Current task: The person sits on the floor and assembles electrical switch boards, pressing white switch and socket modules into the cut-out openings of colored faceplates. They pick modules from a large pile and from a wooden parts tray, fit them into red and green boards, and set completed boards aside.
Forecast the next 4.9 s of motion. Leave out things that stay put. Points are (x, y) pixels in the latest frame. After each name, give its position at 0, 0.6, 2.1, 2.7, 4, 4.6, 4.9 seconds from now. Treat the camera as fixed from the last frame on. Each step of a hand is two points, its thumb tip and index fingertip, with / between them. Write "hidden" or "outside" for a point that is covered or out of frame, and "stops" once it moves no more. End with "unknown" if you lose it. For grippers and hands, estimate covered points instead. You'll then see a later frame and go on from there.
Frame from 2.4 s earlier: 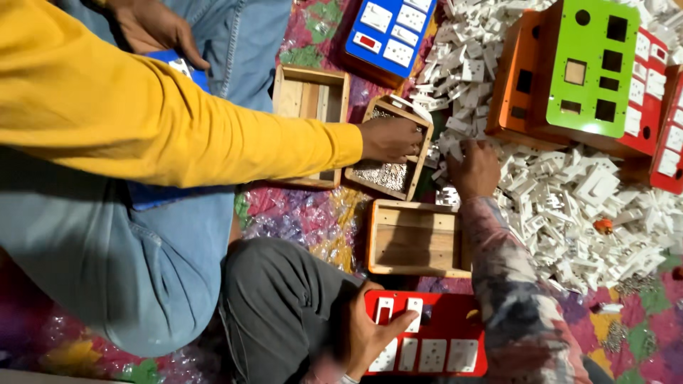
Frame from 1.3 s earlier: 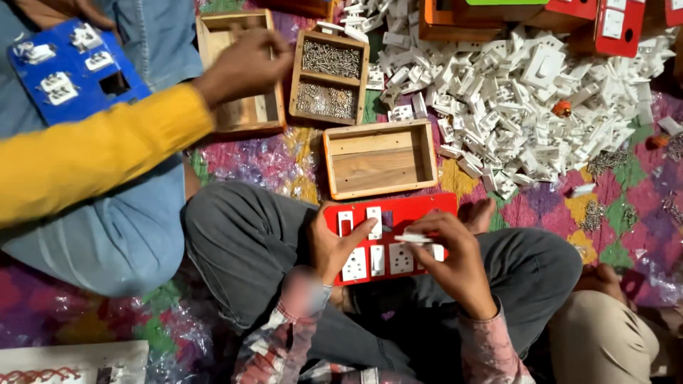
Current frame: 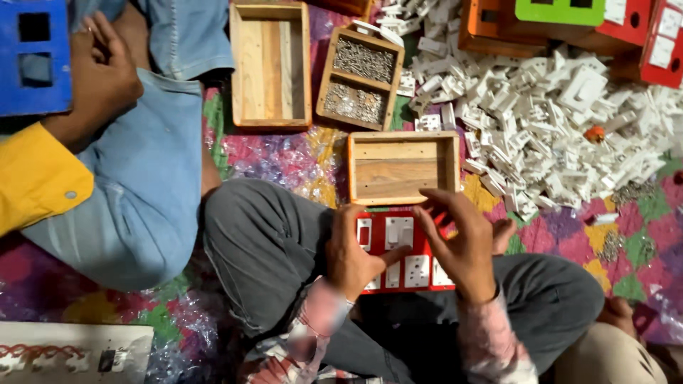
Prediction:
red switch board faceplate: (406, 252) (333, 283) (340, 297) (373, 272) (347, 284) (333, 292) (326, 295)
white switch module: (406, 231) (327, 259) (332, 274) (364, 250) (343, 261) (330, 266) (324, 270)
left hand: (403, 247)/(361, 207) (328, 275)/(297, 233) (332, 286)/(300, 249) (358, 262)/(334, 226) (341, 276)/(311, 236) (330, 280)/(297, 242) (319, 287)/(287, 248)
right hand: (417, 212)/(424, 191) (305, 61)/(303, 51) (419, 283)/(415, 267) (402, 271)/(399, 259) (349, 252)/(350, 243) (339, 251)/(339, 242) (331, 259)/(331, 249)

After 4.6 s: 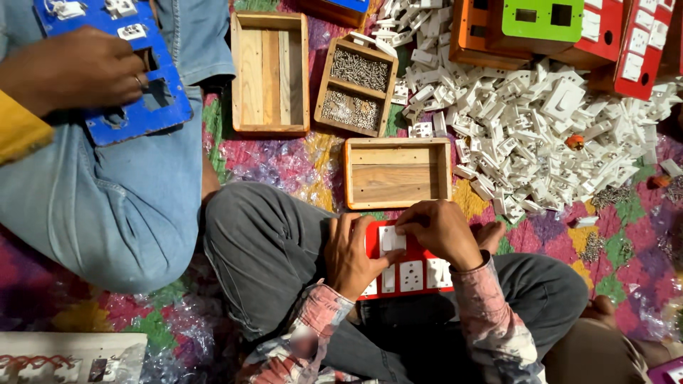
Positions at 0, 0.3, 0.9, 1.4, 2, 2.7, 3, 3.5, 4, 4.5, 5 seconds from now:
red switch board faceplate: (406, 259) (401, 262) (389, 270) (383, 271) (376, 273) (369, 270) (382, 264) (399, 227) (269, 168) (276, 165) (289, 173)
white switch module: (399, 239) (395, 242) (383, 249) (378, 251) (372, 255) (368, 252) (374, 245) (372, 214) (297, 161) (301, 159) (313, 170)
left hand: (400, 251)/(372, 219) (391, 256)/(365, 224) (383, 261)/(355, 230) (378, 264)/(350, 233) (371, 268)/(343, 237) (373, 317)/(362, 243) (369, 308)/(373, 233) (391, 278)/(363, 204) (245, 199)/(291, 155) (251, 196)/(301, 156) (262, 207)/(313, 166)
right hand: (404, 227)/(403, 220) (398, 234)/(398, 226) (389, 239)/(389, 231) (380, 241)/(384, 231) (373, 244)/(380, 234) (379, 227)/(376, 219) (444, 232)/(441, 224) (535, 245)/(537, 237) (364, 123)/(364, 117) (347, 106)/(349, 102) (346, 117)/(346, 112)

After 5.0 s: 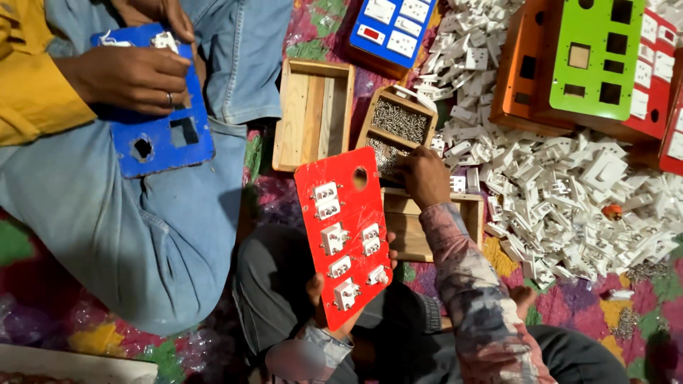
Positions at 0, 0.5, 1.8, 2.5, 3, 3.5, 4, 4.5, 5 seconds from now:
red switch board faceplate: (344, 235) (354, 232) (364, 235) stops
white switch module: (370, 234) (380, 229) (392, 238) (394, 235) (397, 239) stops
left hand: (316, 273)/(367, 225) (330, 270)/(375, 230) (328, 260)/(362, 235) (323, 259)/(362, 232) (323, 264)/(364, 236) stops
right hand: (396, 168)/(397, 163) (427, 196)/(429, 189) (409, 240)/(411, 230) (409, 248)/(417, 237) (411, 251)/(419, 237) (412, 250)/(425, 243) (411, 251)/(421, 239) (414, 248)/(424, 241) (418, 250)/(431, 240)

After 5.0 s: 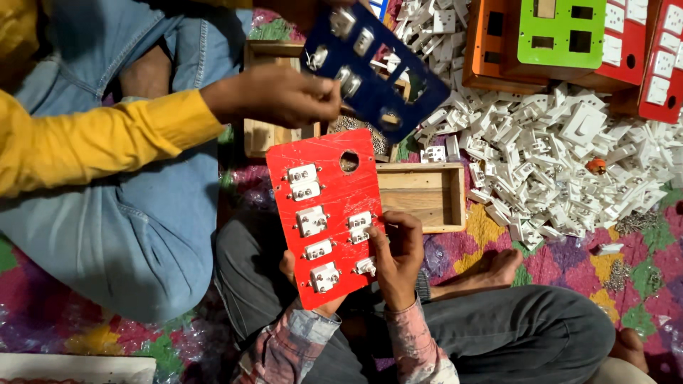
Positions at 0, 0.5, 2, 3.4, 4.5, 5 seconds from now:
red switch board faceplate: (326, 217) (321, 217) (423, 279) (405, 262) (416, 261) (415, 258)
white switch module: (360, 221) (355, 220) (397, 282) (397, 264) stops
left hand: (282, 253)/(323, 221) (280, 254)/(322, 221) (389, 286)/(401, 273) (403, 265)/(399, 256) stops
right hand: (374, 229)/(386, 217) (370, 230)/(375, 215) (446, 292)/(439, 274) (374, 87)/(378, 83) (423, 286)/(420, 279) (412, 271)/(415, 267)

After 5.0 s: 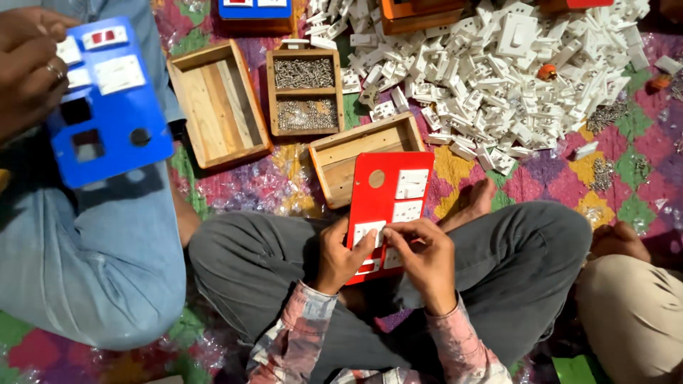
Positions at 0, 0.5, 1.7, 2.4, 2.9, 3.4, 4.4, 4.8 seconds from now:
red switch board faceplate: (387, 218) (395, 216) (409, 267) (420, 315) (389, 262) (363, 226) (347, 212) (345, 211)
white switch module: (370, 228) (377, 227) (400, 281) (421, 333) (387, 275) (357, 224) (341, 205) (339, 203)
left hand: (373, 230)/(369, 216) (379, 229)/(375, 219) (376, 300)/(410, 272) (383, 338)/(421, 321) (356, 296)/(384, 259) (325, 262)/(360, 238) (325, 238)/(350, 217) (323, 234)/(353, 213)
right hand: (389, 234)/(391, 228) (390, 230)/(402, 201) (423, 249)/(413, 241) (414, 289)/(399, 288) (440, 192)/(397, 227) (396, 211)/(387, 217) (328, 122)/(330, 116) (331, 113)/(334, 111)

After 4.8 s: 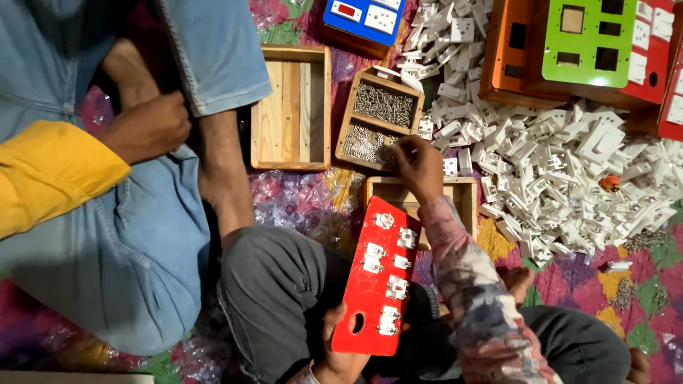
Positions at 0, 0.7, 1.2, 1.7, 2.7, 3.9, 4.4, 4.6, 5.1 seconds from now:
red switch board faceplate: (377, 277) (385, 285) (389, 284) (395, 293) (392, 293) (391, 288) (402, 286) (410, 284) (440, 276)
white switch module: (371, 265) (379, 273) (382, 273) (387, 284) (378, 284) (384, 280) (396, 275) (404, 274) (428, 277)
left hand: (340, 302)/(384, 282) (344, 307)/(372, 290) (343, 307)/(376, 291) (348, 322)/(391, 296) (334, 321)/(378, 294) (342, 312)/(375, 296) (356, 305)/(388, 289) (363, 298)/(390, 287) (292, 126)/(332, 92)
right hand: (391, 144)/(395, 143) (414, 289)/(417, 277) (420, 294)/(422, 286) (431, 290)/(437, 278) (436, 295)/(438, 284) (405, 304)/(415, 299) (410, 295)/(418, 286) (417, 292)/(426, 285) (423, 273)/(436, 271)

